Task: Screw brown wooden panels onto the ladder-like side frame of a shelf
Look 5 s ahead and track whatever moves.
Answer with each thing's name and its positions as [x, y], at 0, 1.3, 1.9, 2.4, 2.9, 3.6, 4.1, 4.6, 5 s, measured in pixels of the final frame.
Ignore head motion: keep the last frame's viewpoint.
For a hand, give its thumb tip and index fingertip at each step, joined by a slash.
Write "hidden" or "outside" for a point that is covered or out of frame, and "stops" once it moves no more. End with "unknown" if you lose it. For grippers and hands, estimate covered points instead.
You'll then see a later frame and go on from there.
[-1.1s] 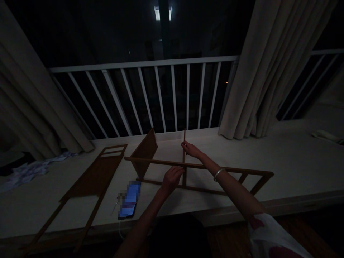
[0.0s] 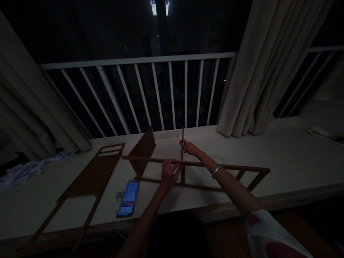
left hand: [181, 168]/[181, 166] [182, 165]/[179, 162] [182, 165]/[178, 162] [182, 163]/[178, 161] [182, 163]/[180, 162] [180, 167]/[183, 164] [181, 166]/[182, 164] [178, 168]/[179, 167] [173, 133]/[172, 133]

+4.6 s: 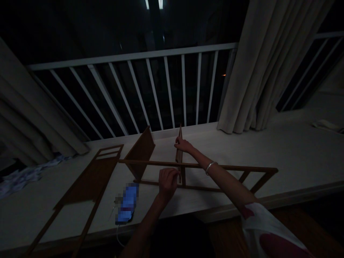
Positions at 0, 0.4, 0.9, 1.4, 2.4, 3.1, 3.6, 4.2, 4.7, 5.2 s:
left hand: [177, 173]/[178, 172] [170, 134]/[169, 134] [176, 138]/[175, 137] [174, 141]/[174, 141] [174, 141]/[173, 140] [181, 153]/[177, 150] [180, 154]/[181, 147] [179, 155]/[180, 153] stops
right hand: [175, 145]/[177, 143] [175, 141]/[176, 143] [175, 141]/[176, 141] [175, 142]/[178, 143] [175, 142]/[176, 143] [176, 141]/[178, 143] [182, 131]/[179, 130] [187, 208]/[184, 205] [184, 198]/[179, 196] [184, 195]/[180, 194]

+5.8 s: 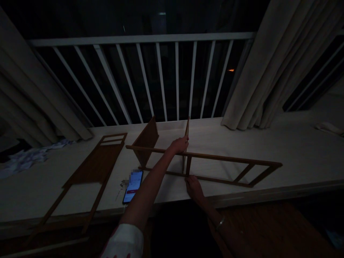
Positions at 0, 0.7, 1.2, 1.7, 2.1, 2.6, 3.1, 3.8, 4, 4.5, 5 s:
right hand: [189, 182]/[185, 182] [188, 177]/[190, 176] [188, 177]/[189, 176] [187, 175]/[188, 174] [186, 174]/[187, 173] stops

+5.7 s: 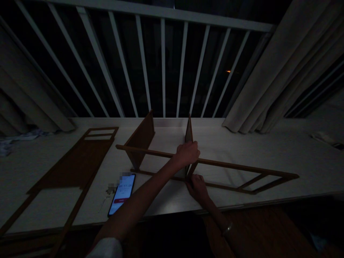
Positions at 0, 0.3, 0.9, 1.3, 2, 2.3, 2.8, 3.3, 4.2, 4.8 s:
ladder-like wooden side frame with attached end panel: [203, 161] [204, 161] [204, 160] [205, 161] [211, 163] [222, 167] [226, 165] [225, 163] [222, 163] [222, 163]
brown wooden shelf panel: [189, 141] [190, 142] [190, 143] [193, 144] [202, 146] [211, 150] [210, 148] [210, 147] [203, 147] [203, 148]
left hand: [197, 150]/[196, 150] [199, 152]/[196, 149] [197, 154]/[196, 154] [208, 164]/[197, 156] [222, 174]/[206, 159] [239, 181]/[219, 166] [241, 176]/[221, 163] [236, 173]/[219, 162] [228, 174]/[212, 161] [228, 175]/[213, 162]
right hand: [189, 183]/[189, 181] [190, 183]/[190, 182] [190, 185]/[191, 182] [191, 185]/[192, 183] [199, 187]/[199, 186] [210, 194]/[209, 192] [214, 192]/[213, 188] [212, 192]/[211, 188] stops

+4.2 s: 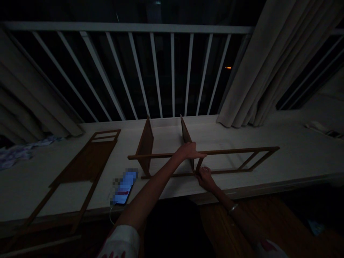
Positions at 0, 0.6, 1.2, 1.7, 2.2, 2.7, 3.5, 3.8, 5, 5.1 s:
brown wooden shelf panel: [187, 138] [186, 139] [187, 139] [187, 137] [187, 139] [190, 145] [189, 144] [189, 143] [192, 142] [193, 142]
small metal hex key: hidden hidden hidden hidden hidden hidden [101, 200] [120, 190] [202, 146] [201, 145]
left hand: [205, 157]/[195, 149] [205, 158]/[195, 150] [206, 158]/[197, 150] [207, 157]/[198, 148] [207, 158]/[200, 149] [153, 166]/[153, 162] [107, 197]/[107, 198] unknown
right hand: [198, 176]/[197, 173] [198, 177]/[198, 174] [212, 149]/[208, 148] [190, 136]/[193, 135] [191, 138]/[190, 135] [192, 138]/[191, 136] [191, 138]/[190, 137] [191, 138]/[190, 136] [195, 137]/[193, 135] [196, 136]/[193, 135]

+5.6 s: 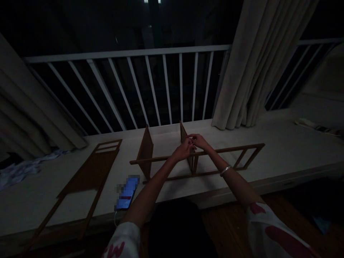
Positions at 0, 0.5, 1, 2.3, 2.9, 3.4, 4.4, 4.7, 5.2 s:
ladder-like wooden side frame with attached end panel: [203, 153] [203, 153] [203, 153] [203, 153] [203, 152] [205, 155] [212, 163] stops
brown wooden shelf panel: [185, 144] [188, 144] [188, 145] [185, 143] [187, 143] [188, 145] [201, 153] [191, 154] [187, 153]
left hand: [192, 145]/[192, 146] [194, 145]/[193, 146] [197, 149]/[196, 147] [191, 149]/[194, 147] [195, 149]/[199, 149] [200, 153]/[202, 155] [218, 171]/[210, 171] [211, 163]/[209, 166] [200, 162]/[207, 165]
right hand: [190, 139]/[188, 137] [196, 145]/[192, 142] [207, 138]/[205, 138] [195, 177]/[195, 173] [195, 176]/[196, 173] [198, 180]/[198, 176] [204, 193]/[203, 188] stops

